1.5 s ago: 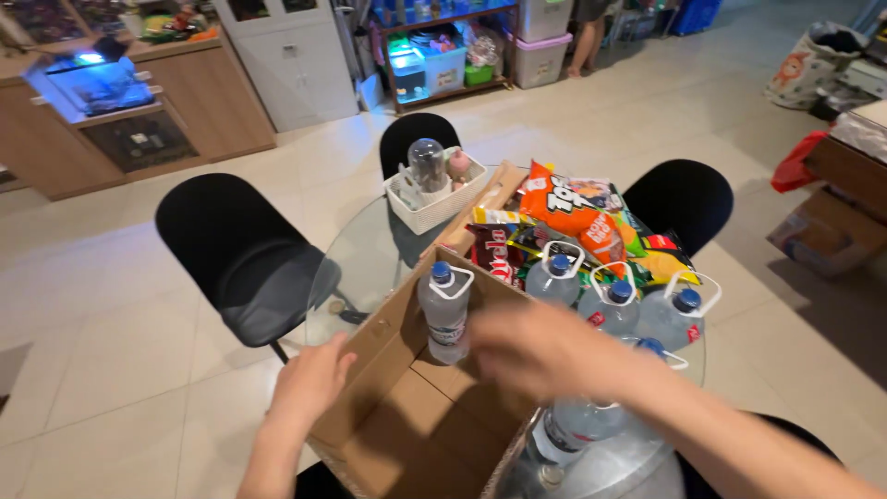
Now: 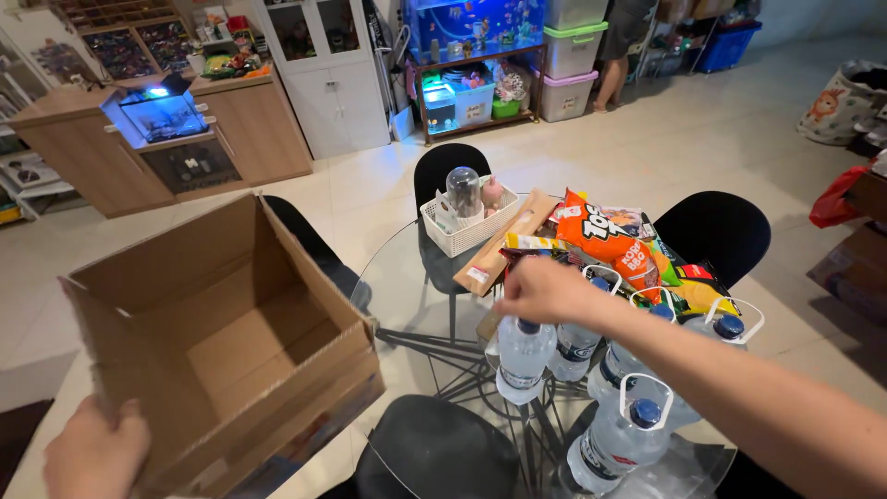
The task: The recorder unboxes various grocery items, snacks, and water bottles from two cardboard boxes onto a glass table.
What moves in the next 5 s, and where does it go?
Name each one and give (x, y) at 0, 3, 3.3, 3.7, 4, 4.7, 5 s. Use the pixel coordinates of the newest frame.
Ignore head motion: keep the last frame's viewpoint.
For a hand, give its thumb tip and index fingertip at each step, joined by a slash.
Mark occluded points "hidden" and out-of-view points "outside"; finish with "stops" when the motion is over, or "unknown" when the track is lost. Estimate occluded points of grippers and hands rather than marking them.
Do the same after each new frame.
open cardboard box: (222, 347) (322, 309) stops
water bottle with blue cap: (524, 353) hidden hidden (548, 324) hidden hidden hidden
red sauce bottle with yellow cap: hidden hidden hidden (607, 135) (576, 84) (550, 123) (547, 130)
right hand: (499, 308)/(517, 309) (587, 216)/(581, 212) (598, 218)/(591, 217) (605, 129)/(597, 125) (588, 79)/(582, 71) (566, 120)/(560, 117) (560, 125)/(554, 123)

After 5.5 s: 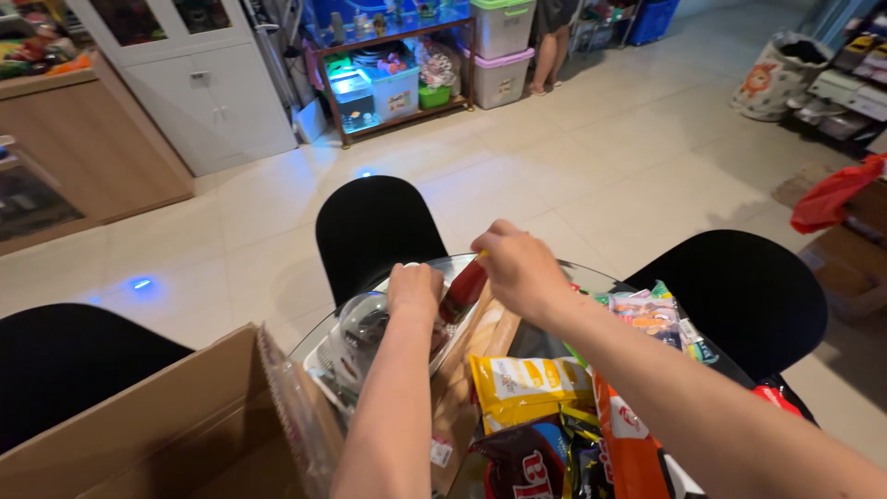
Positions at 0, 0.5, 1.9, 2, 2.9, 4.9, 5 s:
red sauce bottle with yellow cap: (464, 288) hidden (442, 286) stops
blue Meg Mozza cheese pack: (649, 320) (649, 320) (647, 293) (662, 248) (492, 491) hidden outside
small pink food packet: hidden hidden hidden (653, 307) (610, 295) hidden outside
red KitKat pack: hidden hidden hidden hidden hidden (605, 306) (618, 318)
left hand: (431, 287)/(431, 290) (440, 270)/(434, 269) (541, 407)/(529, 345) (590, 397)/(550, 319) outside/(427, 465) unknown
right hand: (485, 259)/(477, 251) (458, 281)/(449, 265) (622, 300)/(638, 292) (629, 270)/(637, 263) (604, 318)/(634, 289) (620, 327)/(610, 292) (619, 329)/(610, 294)

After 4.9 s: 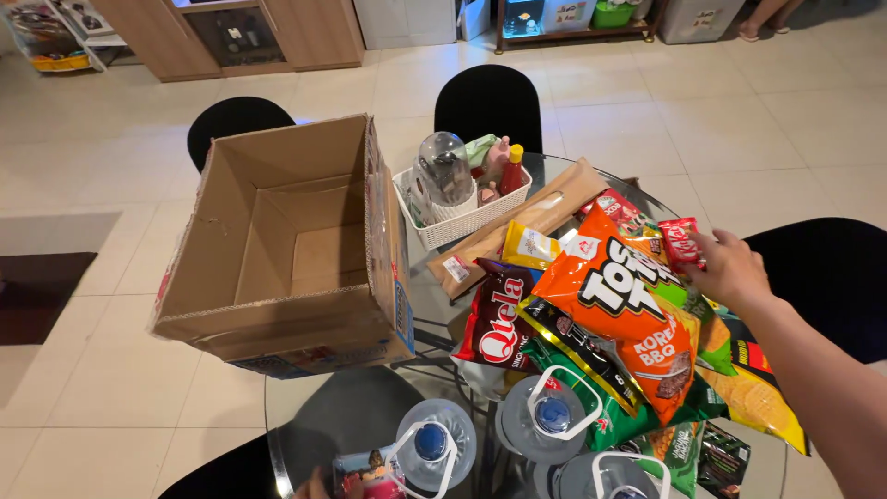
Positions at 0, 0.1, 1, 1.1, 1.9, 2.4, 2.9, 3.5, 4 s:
red KitKat pack: (681, 243) (684, 248) (698, 227) stops
orange Tos Tos chip bag: (624, 302) (624, 302) (532, 147) (473, 161) (266, 443) (333, 411) (418, 416) stops
green Tos Tos chip bag: (679, 305) (679, 305) (679, 305) (679, 305) (649, 172) (111, 418) (324, 378) (345, 370) (378, 388)
right hand: (687, 269)/(694, 232) (681, 259)/(689, 224) (676, 223)/(670, 107) (679, 196)/(671, 120) (691, 195)/(694, 185) (243, 411)/(170, 366) (339, 440)/(311, 375) (352, 472)/(351, 393) outside/(799, 488)

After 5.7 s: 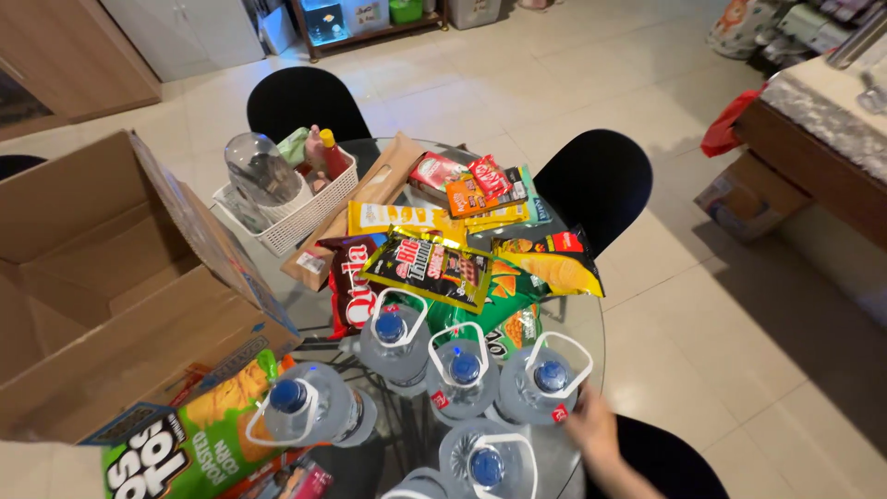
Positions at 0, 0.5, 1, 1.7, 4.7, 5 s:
black and gold Big Thunder pack: (432, 268) (432, 268) (426, 284) (408, 201) hidden hidden
dark red Qtela chip bag: (355, 286) (355, 286) (355, 286) hidden (382, 124) (532, 143)
right hand: (557, 410)/(569, 387) (578, 301)/(577, 261) (457, 305)/(461, 245) (493, 168)/(469, 110) (450, 153)/(451, 142) (579, 194)/(582, 187)

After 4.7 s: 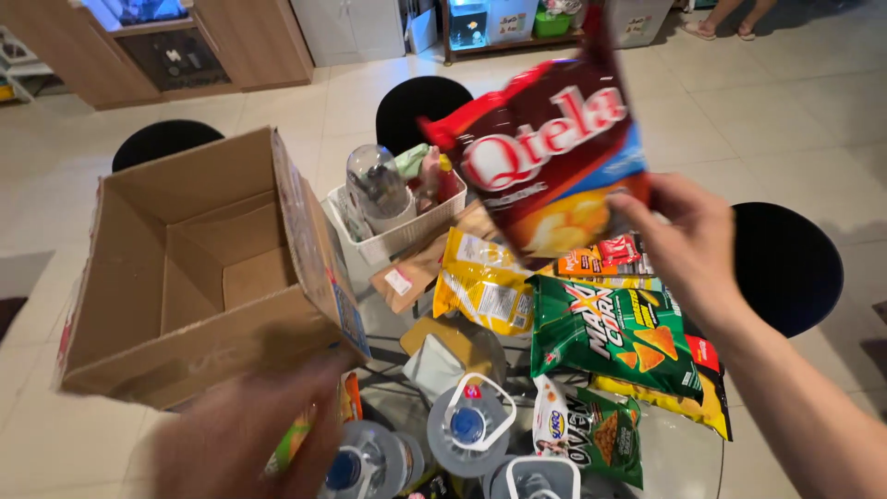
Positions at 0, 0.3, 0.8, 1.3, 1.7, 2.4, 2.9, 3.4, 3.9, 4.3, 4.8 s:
red KitKat pack: (618, 249) (618, 249) (618, 249) (618, 249) (618, 249) (602, 236) hidden hidden hidden hidden hidden
dark red Qtela chip bag: (547, 159) (718, 212) (798, 276) (504, 282) (458, 311) (469, 303) (477, 305) (474, 316) stops
yellow and white snack bag: (485, 281) (485, 281) (462, 305) (482, 359) stops
yellow 5in1 Blue Band sachet: hidden hidden hidden hidden hidden hidden (599, 253) (601, 238) (486, 252) (495, 260) (450, 213)
yellow Blue Band margarine sachet: hidden hidden hidden hidden hidden hidden hidden hidden (597, 261) (601, 234) (497, 255)
green Kara nata de coco pouch: (653, 259) (653, 259) (653, 259) (653, 259) (653, 259) (659, 232) (641, 210) (745, 170) stops
right hand: (611, 205)/(614, 191) (760, 289)/(763, 279) (842, 355)/(835, 351) (523, 334)/(515, 328) (596, 253)/(603, 245) (629, 249)/(648, 233) (616, 244)/(636, 232) (614, 242)/(628, 233) (609, 254)/(635, 240) (610, 240)/(625, 230) (574, 253)/(581, 222)

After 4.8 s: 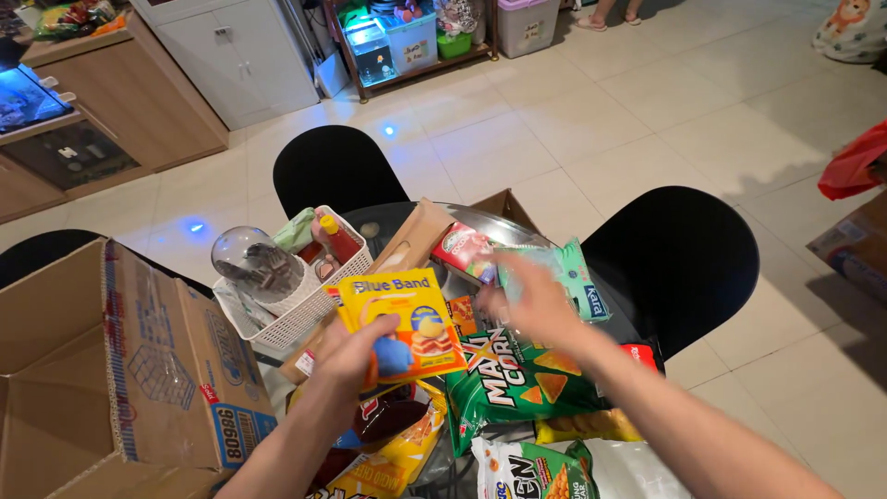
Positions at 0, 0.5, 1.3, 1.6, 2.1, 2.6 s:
yellow 5in1 Blue Band sachet: (337, 294) (259, 332) outside outside outside outside
yellow Blue Band margarine sachet: (402, 324) (345, 356) outside outside outside outside
green Kara nata de coco pouch: (557, 281) (533, 289) outside hidden hidden hidden
left hand: (390, 317)/(387, 310) (331, 346)/(335, 328) outside outside outside outside
right hand: (483, 303)/(485, 265) (545, 290)/(563, 278) (434, 224)/(427, 219) outside outside outside

